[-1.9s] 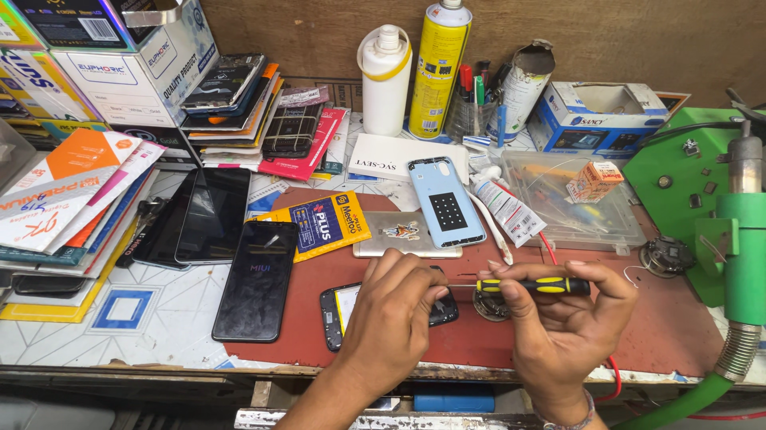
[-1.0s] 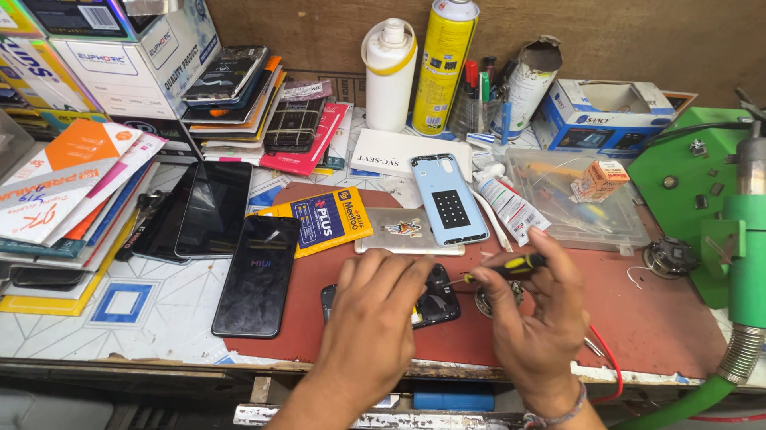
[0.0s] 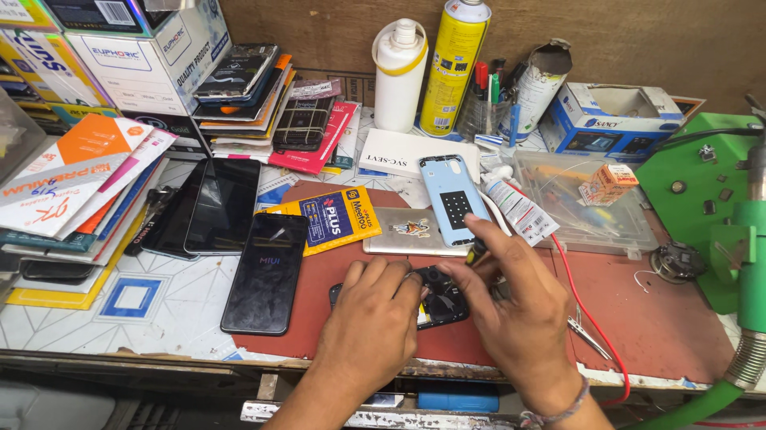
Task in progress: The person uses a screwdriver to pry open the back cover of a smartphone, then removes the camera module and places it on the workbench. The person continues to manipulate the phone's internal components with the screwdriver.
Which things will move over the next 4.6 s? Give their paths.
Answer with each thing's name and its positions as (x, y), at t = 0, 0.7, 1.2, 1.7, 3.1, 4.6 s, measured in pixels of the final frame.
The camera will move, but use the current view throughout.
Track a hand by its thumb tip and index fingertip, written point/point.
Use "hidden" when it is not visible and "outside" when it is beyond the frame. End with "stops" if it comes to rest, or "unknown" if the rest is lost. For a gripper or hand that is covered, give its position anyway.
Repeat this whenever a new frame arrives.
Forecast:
yellow and black screwdriver: (474, 254) (477, 258) (485, 261) (490, 264) (554, 267) (557, 271)
left hand: (417, 303)/(416, 289) (422, 306)/(416, 294) (420, 313)/(420, 293) (424, 312)/(422, 293) (435, 314)/(430, 291) (487, 296)/(473, 291)
right hand: (450, 270)/(472, 218) (471, 267)/(490, 214) (463, 267)/(493, 215) (488, 270)/(527, 213) (544, 266)/(610, 231) (548, 267)/(616, 242)

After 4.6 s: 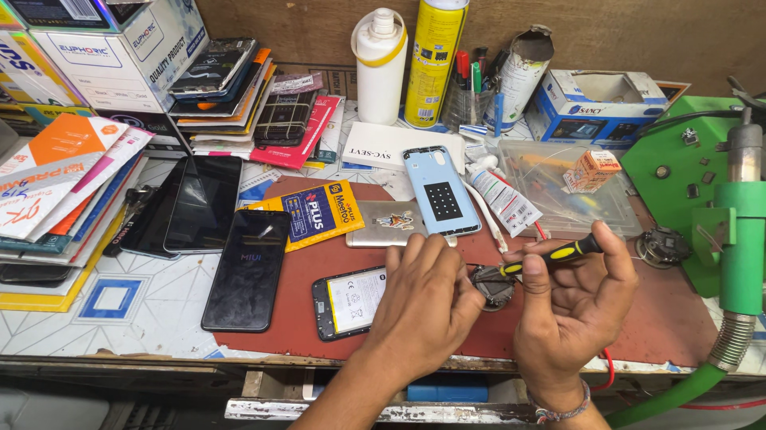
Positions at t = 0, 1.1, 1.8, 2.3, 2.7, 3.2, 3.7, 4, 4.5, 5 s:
yellow and black screwdriver: (541, 259) (482, 281) (459, 290) (449, 282) (477, 263) (459, 268) (452, 265) (448, 270) (450, 266) (448, 263)
left hand: (472, 287)/(458, 283) (403, 293)/(392, 286) (403, 300)/(397, 289) (405, 298)/(398, 284) (417, 342)/(390, 272) (417, 334)/(393, 274) (419, 330)/(416, 283) (420, 333)/(421, 282) (419, 333)/(403, 270) (419, 336)/(407, 279)
right hand: (532, 256)/(598, 228) (467, 280)/(536, 262) (440, 293)/(489, 263) (442, 287)/(494, 250) (471, 264)/(524, 218) (455, 270)/(496, 221) (440, 267)/(461, 214) (436, 277)/(440, 227) (440, 274)/(446, 224) (442, 272)/(454, 212)

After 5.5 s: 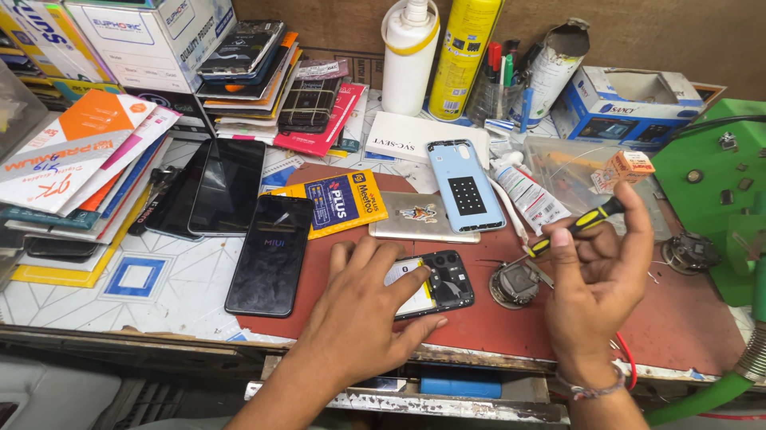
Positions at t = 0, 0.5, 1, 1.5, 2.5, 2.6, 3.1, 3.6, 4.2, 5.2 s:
yellow and black screwdriver: (565, 232) (576, 238) (582, 244) (558, 250) (495, 277) (493, 277) (478, 271) (490, 255) (468, 243) (467, 248)
left hand: (439, 325)/(423, 276) (489, 299)/(482, 293) (495, 295)/(487, 290) (411, 262)/(398, 262) (424, 289)/(415, 282) (423, 289)/(414, 282) (436, 299)/(422, 271) (447, 321)/(422, 274) (446, 320)/(426, 274) (385, 279)/(407, 267)
right hand: (557, 227)/(620, 183) (571, 235)/(643, 208) (575, 237)/(653, 215) (541, 248)/(635, 225) (484, 278)/(543, 248) (482, 279)/(541, 248) (486, 275)/(538, 228) (492, 257)/(540, 211) (460, 250)/(483, 199) (469, 248)/(499, 204)

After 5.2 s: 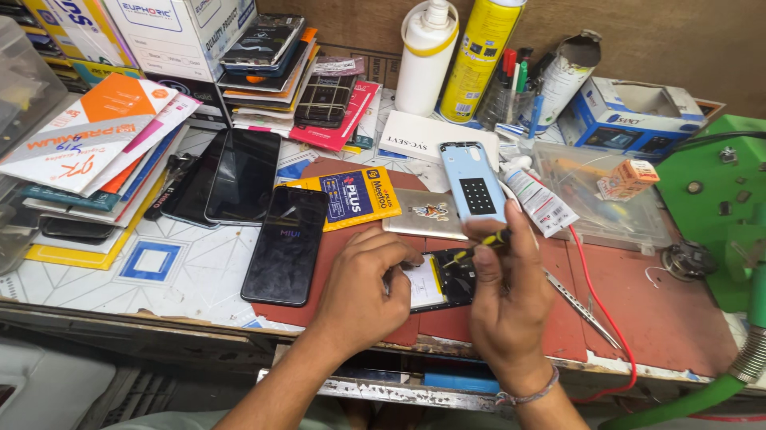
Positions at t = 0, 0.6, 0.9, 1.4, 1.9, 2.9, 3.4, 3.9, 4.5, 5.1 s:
yellow and black screwdriver: (476, 247) (477, 248) (478, 248) (486, 245) (521, 243) (566, 253) (569, 254) (593, 255) (579, 256) (576, 259)
black smartphone with exposed battery: (416, 283) (421, 282) (422, 282) (420, 281) (415, 282) (404, 226) (398, 237) (403, 277) stops
left hand: (393, 274)/(414, 264) (400, 274)/(417, 265) (401, 275)/(417, 269) (407, 279)/(419, 270) (429, 318)/(429, 271) (355, 228)/(382, 209) (376, 253)/(393, 226) (410, 326)/(404, 294) (498, 283)/(501, 275) (504, 279)/(500, 276)
right hand: (477, 247)/(509, 206) (468, 248)/(504, 207) (470, 248)/(503, 209) (471, 244)/(510, 202) (523, 243)/(577, 210) (569, 252)/(639, 247) (579, 253)/(647, 250) (602, 250)/(660, 234) (587, 249)/(637, 229) (593, 253)/(645, 235)

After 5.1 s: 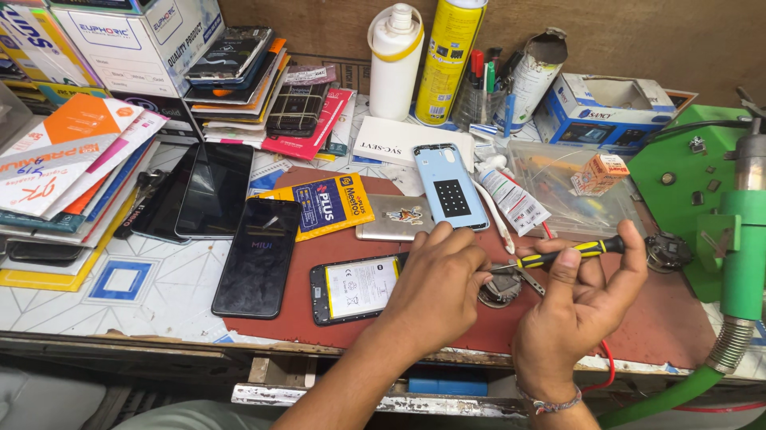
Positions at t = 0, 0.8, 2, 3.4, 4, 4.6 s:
yellow and black screwdriver: (555, 256) (533, 255) (461, 284) (487, 262) (491, 244) (481, 246)
left hand: (485, 279)/(482, 277) (422, 257)/(405, 256) (407, 277)/(402, 271) (430, 293)/(406, 260) (443, 316)/(416, 268) (443, 316)/(422, 269)
right hand: (571, 249)/(622, 228) (542, 253)/(602, 233) (459, 289)/(506, 275) (472, 266)/(542, 235) (486, 244)/(536, 200) (476, 249)/(517, 206)

